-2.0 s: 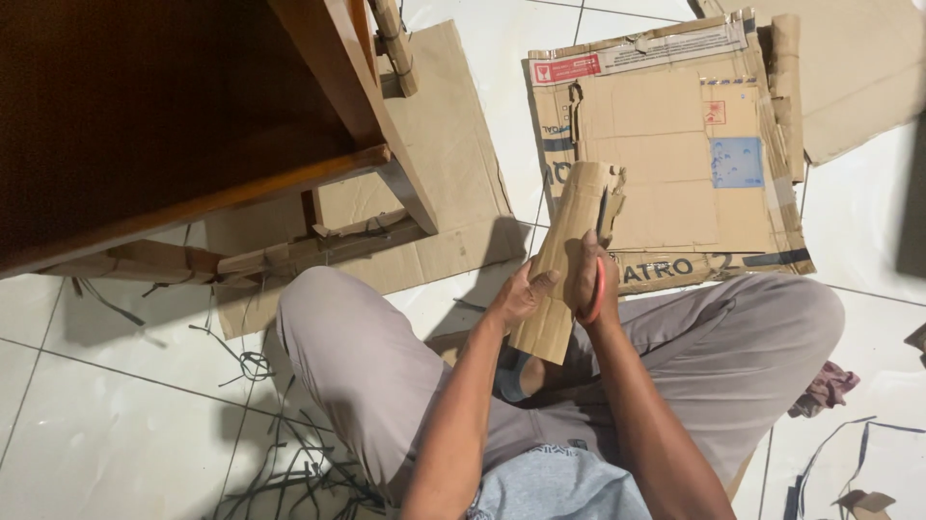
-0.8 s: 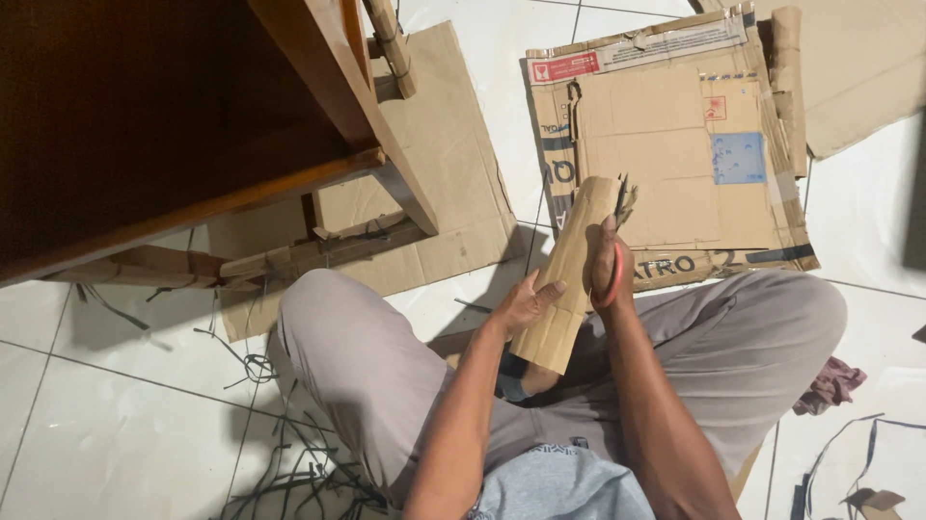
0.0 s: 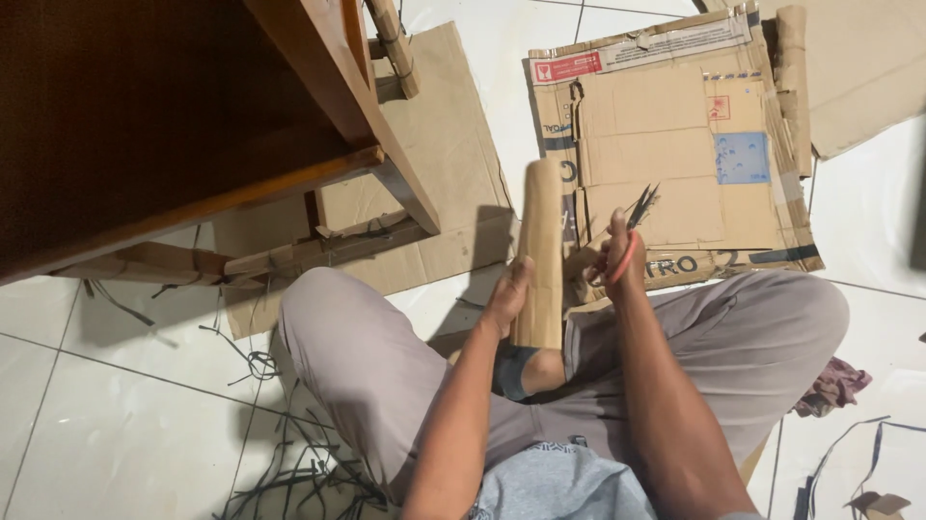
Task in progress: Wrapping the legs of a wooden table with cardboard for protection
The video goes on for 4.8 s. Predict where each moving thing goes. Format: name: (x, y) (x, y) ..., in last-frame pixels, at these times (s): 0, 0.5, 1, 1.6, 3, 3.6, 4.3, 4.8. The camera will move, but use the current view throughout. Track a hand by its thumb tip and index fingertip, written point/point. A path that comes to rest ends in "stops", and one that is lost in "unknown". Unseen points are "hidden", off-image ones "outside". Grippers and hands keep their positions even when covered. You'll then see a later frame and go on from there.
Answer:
curled cardboard sleeve: (541, 253) (522, 247) (521, 229) (426, 228) (406, 199) (408, 195) (409, 183) (407, 184)
red-handled scissors: (628, 237) (596, 251) (589, 240) stops
left hand: (529, 250)/(532, 254) (506, 248)/(530, 256) (532, 271)/(498, 238) (459, 245)/(401, 231) (387, 211)/(396, 208) (387, 207)/(391, 199) (439, 190)/(384, 166) (445, 174)/(381, 161)
right hand: (623, 208)/(605, 231) (578, 266)/(604, 254) (542, 264)/(546, 226) (438, 256)/(445, 203) (414, 220)/(418, 168) (413, 220)/(418, 155) (413, 208)/(404, 160) (424, 210)/(413, 167)

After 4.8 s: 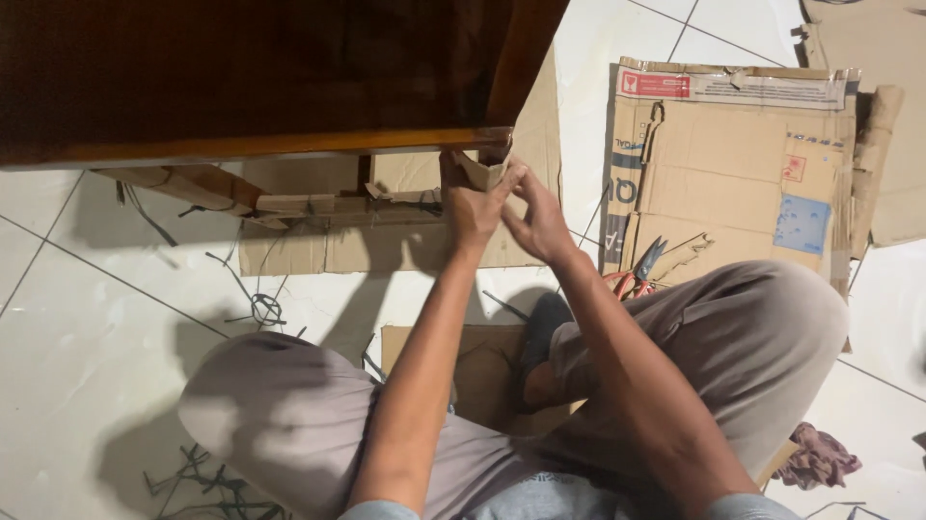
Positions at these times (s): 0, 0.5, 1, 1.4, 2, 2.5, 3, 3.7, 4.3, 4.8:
curled cardboard sleeve: (488, 173) (491, 174) (492, 175) (494, 178) (501, 179) (503, 182) (502, 187) (493, 183) (506, 190) (552, 198)
left hand: (529, 174)/(465, 142) (530, 196)/(480, 149) (535, 189)/(497, 153) (470, 166)/(482, 137) (478, 162)/(485, 158) (476, 162)/(483, 152) (478, 166)/(484, 157) (482, 215)/(476, 209) (500, 228)/(498, 231) (574, 240)/(569, 250)
right hand: (498, 205)/(502, 158) (494, 210)/(477, 201) (490, 195)/(491, 171) (469, 199)/(491, 169) (471, 190)/(502, 157) (479, 206)/(497, 174) (491, 221)/(502, 189) (495, 218)/(500, 198) (598, 244)/(609, 239) (639, 283)/(652, 297)

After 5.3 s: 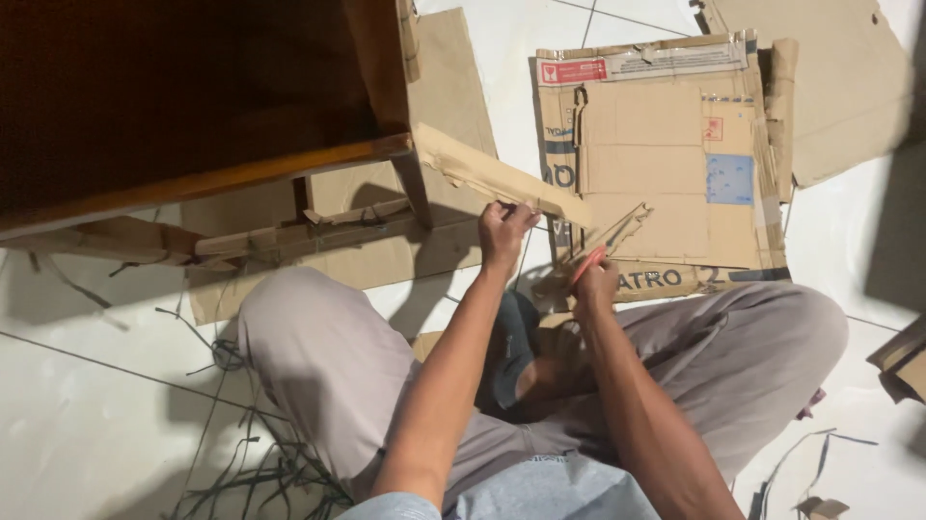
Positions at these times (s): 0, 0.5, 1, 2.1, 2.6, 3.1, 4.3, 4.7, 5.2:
curled cardboard sleeve: (499, 176) (487, 171) (488, 174) (508, 179) (509, 177) (525, 190) (500, 159) (521, 154) (525, 154)
red-handled scissors: (598, 256) (535, 266) (537, 261) (553, 259) (536, 264) (555, 255) (556, 267) (559, 252) (535, 245)
left hand: (531, 204)/(523, 206) (507, 192)/(499, 195) (508, 196)/(498, 198) (534, 213)/(525, 215) (535, 213)/(528, 221) (551, 225)/(544, 233) (519, 209)/(512, 221) (526, 216)/(515, 226) (480, 228)/(482, 213)
right hand: (586, 260)/(595, 258) (527, 269)/(515, 263) (532, 255)/(518, 258) (545, 252)/(521, 261) (533, 259)/(514, 268) (548, 248)/(531, 264) (541, 271)/(561, 264) (554, 265)/(567, 261) (494, 228)/(508, 185)

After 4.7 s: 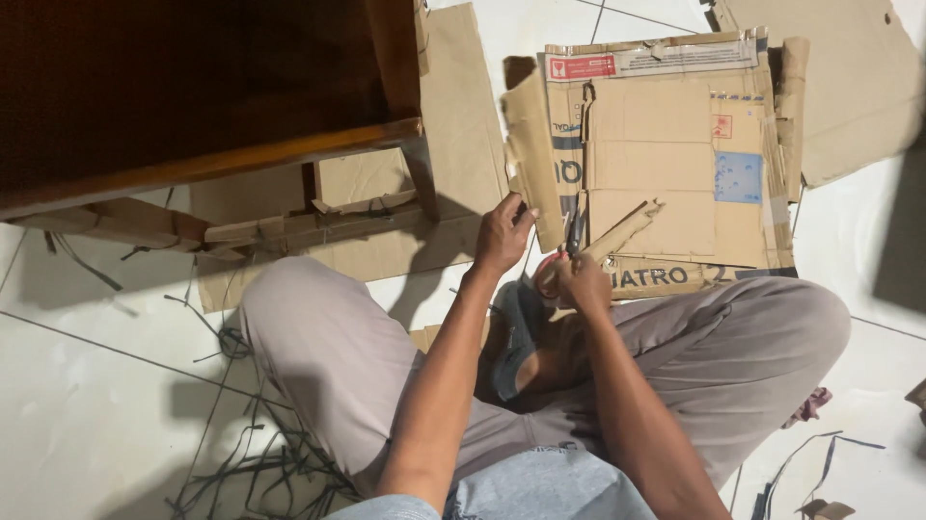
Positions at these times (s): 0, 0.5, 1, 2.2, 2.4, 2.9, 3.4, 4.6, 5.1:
curled cardboard sleeve: (531, 152) (535, 152) (440, 156) (421, 170) (432, 170) (437, 173) (433, 168) (425, 166) (424, 164)
left hand: (534, 214)/(524, 223) (488, 225)/(491, 210) (416, 213)/(415, 212) (437, 216)/(415, 198) (445, 221)/(428, 203) (397, 213)/(386, 208) (450, 160)/(420, 138) (464, 157)/(419, 136) (462, 153)/(417, 133)
right hand: (562, 264)/(574, 261) (502, 226)/(517, 183) (417, 206)/(437, 162) (413, 191)/(426, 163) (405, 192)/(425, 165) (417, 191)/(431, 167) (423, 202)/(447, 157) (493, 253)/(490, 247) (489, 304)/(492, 296)

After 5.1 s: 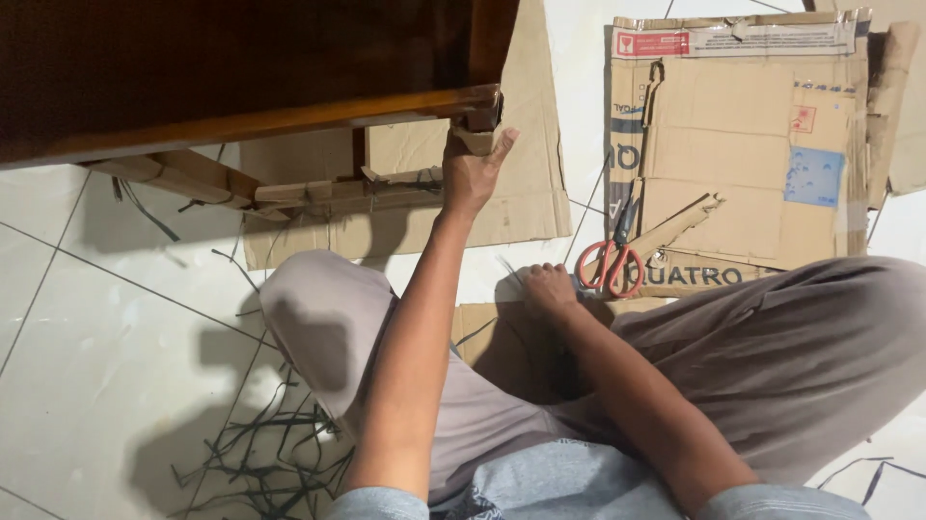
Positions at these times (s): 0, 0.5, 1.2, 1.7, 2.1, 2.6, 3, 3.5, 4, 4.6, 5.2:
curled cardboard sleeve: (480, 140) (481, 137) (493, 133) (508, 146) (473, 167) (494, 161) (508, 149) stops
short black tie strip: (512, 273) (512, 247) (480, 270) stops
long black tie strip: hidden hidden hidden hidden hidden hidden (337, 340) (331, 327) (353, 266) (326, 274) (326, 274)
black tie strip: hidden hidden hidden hidden hidden hidden hidden hidden hidden (403, 301) (363, 286)
left hand: (523, 131)/(477, 107) (524, 133)/(480, 107) (472, 121)/(481, 118) (498, 151)/(496, 135) (495, 191)/(444, 137) (375, 278)/(370, 272) (355, 327)/(357, 321) (350, 328)/(332, 325) (334, 256)/(323, 249) (410, 306)/(393, 314) (328, 284)/(330, 285)
right hand: (528, 291)/(532, 283) (526, 257)/(525, 248) (447, 146)/(486, 92) (473, 146)/(490, 119) (443, 148)/(470, 121) (456, 174)/(503, 132) (472, 190)/(534, 153) (473, 209)/(531, 172) (469, 263)/(473, 254) (459, 288)/(460, 277) (455, 285)/(459, 273)

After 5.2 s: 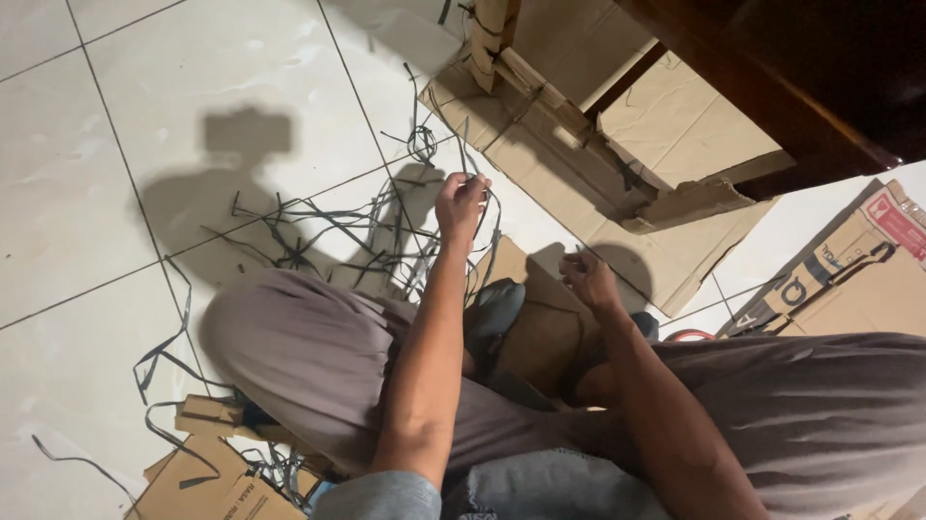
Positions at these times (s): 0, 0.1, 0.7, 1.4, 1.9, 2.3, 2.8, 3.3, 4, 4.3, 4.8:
black tie strip: (489, 205) (494, 206) (458, 241) stops
thin bent black tie strip: hidden hidden (332, 211) (332, 211) (332, 211) (332, 211) (332, 211) (332, 211) (332, 211) (343, 221) (300, 157)
left hand: (483, 179)/(479, 180) (492, 178)/(486, 179) (449, 221)/(444, 218) (386, 239)/(376, 222) (389, 214)/(392, 203) (392, 228)/(384, 217) (388, 240)/(381, 226) (399, 246)/(393, 232) (394, 237)/(391, 220) (394, 234)/(393, 233) (329, 172)/(333, 172)
right hand: (561, 266)/(565, 260) (558, 259)/(560, 253) (490, 268)/(494, 256) (477, 291)/(481, 270) (476, 287)/(479, 276) stops

